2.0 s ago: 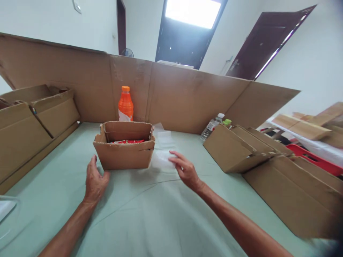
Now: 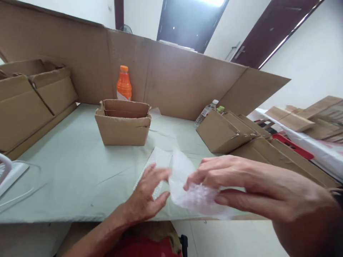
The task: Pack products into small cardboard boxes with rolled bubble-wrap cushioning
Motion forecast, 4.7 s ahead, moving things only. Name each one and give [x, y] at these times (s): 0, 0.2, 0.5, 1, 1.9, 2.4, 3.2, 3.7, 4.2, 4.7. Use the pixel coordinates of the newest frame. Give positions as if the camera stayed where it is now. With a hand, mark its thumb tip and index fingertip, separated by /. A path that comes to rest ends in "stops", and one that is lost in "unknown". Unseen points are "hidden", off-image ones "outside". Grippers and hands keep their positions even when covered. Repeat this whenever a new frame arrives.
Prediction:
bubble-wrap sheet: [155, 166] [155, 166] [155, 166] [155, 166] [162, 161] [157, 167] [155, 165] [151, 165] [146, 166] [148, 184]
bubble-wrap sheet: [193, 187] [217, 214] [211, 213] [163, 162] [158, 163] [155, 166] [151, 167] [150, 166] [146, 167] [149, 185]
left hand: [164, 191]/[174, 173] [160, 223]/[170, 188] [182, 223]/[187, 205] [153, 170]/[148, 154] [142, 182]/[145, 166] [145, 196]/[150, 175] [145, 188]/[151, 172] [142, 186]/[147, 170] [137, 178]/[131, 165] [145, 188]/[139, 165]
right hand: [214, 195]/[199, 207] [219, 192]/[205, 194] [215, 188]/[202, 191] [173, 138]/[171, 138] [150, 203]/[147, 179] [161, 190]/[155, 190] [161, 185]/[154, 181] [158, 180]/[150, 175] [154, 179]/[148, 171] [153, 191]/[150, 171]

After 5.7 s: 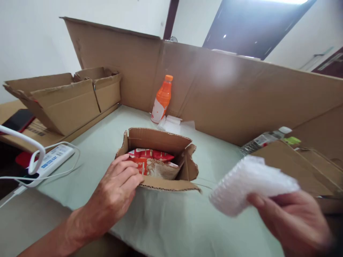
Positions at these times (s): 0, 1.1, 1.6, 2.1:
small cardboard box with red and beige snack packs: [158, 163] [157, 160] [182, 173] [200, 203]
bubble-wrap sheet: hidden [155, 165] [177, 177] [192, 210]
bubble-wrap sheet: hidden [156, 165] [178, 177] [193, 211]
left hand: [133, 177]/[145, 179] [117, 177]/[105, 157] [149, 181]/[141, 158] [166, 196]/[157, 188]

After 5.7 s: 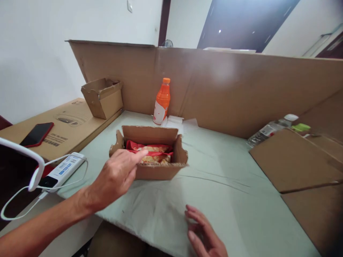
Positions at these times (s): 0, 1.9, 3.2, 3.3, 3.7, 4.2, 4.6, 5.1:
small cardboard box with red snack packs: [150, 155] hidden [168, 141] stops
bubble-wrap sheet: [174, 123] [188, 110] [199, 183] [198, 192] [197, 195] [193, 202] [193, 202] [189, 202]
right hand: [190, 232]/[186, 215] [203, 114]/[203, 106] [208, 216]/[200, 214] [208, 227]/[201, 224] [214, 240]/[209, 226] [209, 236]/[202, 222] [199, 232]/[191, 221] [197, 229]/[189, 216]

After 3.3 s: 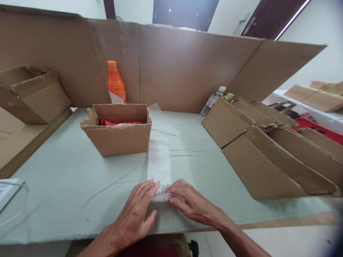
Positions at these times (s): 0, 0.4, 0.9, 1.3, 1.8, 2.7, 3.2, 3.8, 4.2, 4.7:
small cardboard box with red snack packs: [119, 131] [119, 131] [119, 131] [119, 131] [119, 131] [119, 131] [122, 130] [120, 129] [122, 130] [153, 156]
bubble-wrap sheet: [159, 170] [160, 171] [154, 175] [149, 178] [143, 180] [126, 197] [109, 141] [81, 126] [101, 139] [134, 160]
left hand: [148, 207]/[159, 184] [148, 190]/[149, 170] [146, 199]/[150, 183] [147, 203]/[152, 184] [143, 204]/[150, 186] [144, 206]/[144, 180] [99, 141]/[104, 124] [100, 151]/[96, 137] [102, 148]/[82, 135] [120, 164]/[111, 149]
right hand: [170, 196]/[165, 196] [175, 203]/[170, 195] [171, 202]/[165, 194] [165, 202]/[158, 196] [163, 200]/[156, 193] [156, 207]/[151, 189] [174, 157]/[173, 155] [126, 135]/[125, 140] [154, 133]/[154, 126] [173, 196]/[183, 167]

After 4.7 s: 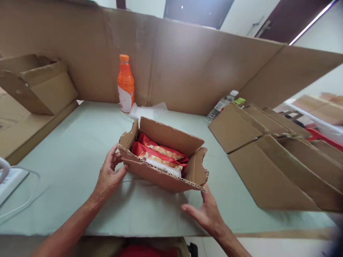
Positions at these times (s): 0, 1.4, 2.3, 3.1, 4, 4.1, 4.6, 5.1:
small cardboard box with red snack packs: [162, 157] [226, 132] [221, 128] stops
small cardboard box with blue snack pack: [42, 84] [42, 84] [42, 84] [48, 83] [101, 148] [98, 149] [129, 126] [126, 125]
left hand: [128, 163]/[119, 147] [212, 151]/[210, 140] [146, 176]/[153, 168] [53, 73]/[44, 64] [67, 175]/[40, 154] [83, 176]/[67, 159] [118, 141]/[108, 131] [116, 143]/[111, 135]
right hand: [181, 200]/[192, 171] [218, 163]/[223, 154] [156, 171]/[153, 159] [90, 179]/[85, 171] [145, 175]/[139, 172] [143, 169]/[138, 156] [156, 144]/[151, 136] [156, 113]/[155, 113]

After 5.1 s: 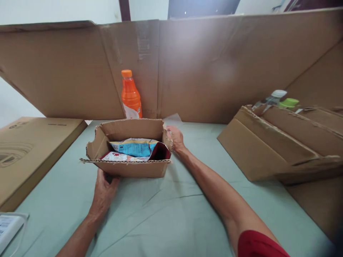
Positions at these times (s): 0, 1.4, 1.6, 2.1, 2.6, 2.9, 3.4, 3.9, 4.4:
small cardboard box with blue snack pack: [130, 150] [94, 155] [100, 153] [106, 151] [119, 152] [122, 153] [126, 138] stops
bubble-wrap sheet: [156, 132] [156, 132] [156, 132] [156, 132] [156, 132] [156, 132] [156, 132] [156, 132] [193, 165]
bubble-wrap sheet: hidden [152, 131] [152, 131] [160, 131] [174, 224] [177, 226] [177, 226] [177, 226] [182, 217]
left hand: [119, 174]/[113, 163] [80, 173]/[80, 163] [83, 173]/[83, 164] [89, 173]/[89, 164] [104, 176]/[99, 162] [104, 174]/[97, 160] [112, 172]/[104, 153] [115, 187]/[120, 176] outside
right hand: [167, 130]/[165, 129] [141, 178]/[136, 166] [155, 147]/[152, 143] [168, 130]/[163, 128] [208, 256]/[194, 241] [167, 184]/[165, 166] [157, 150]/[156, 139] outside [224, 193]/[212, 187]

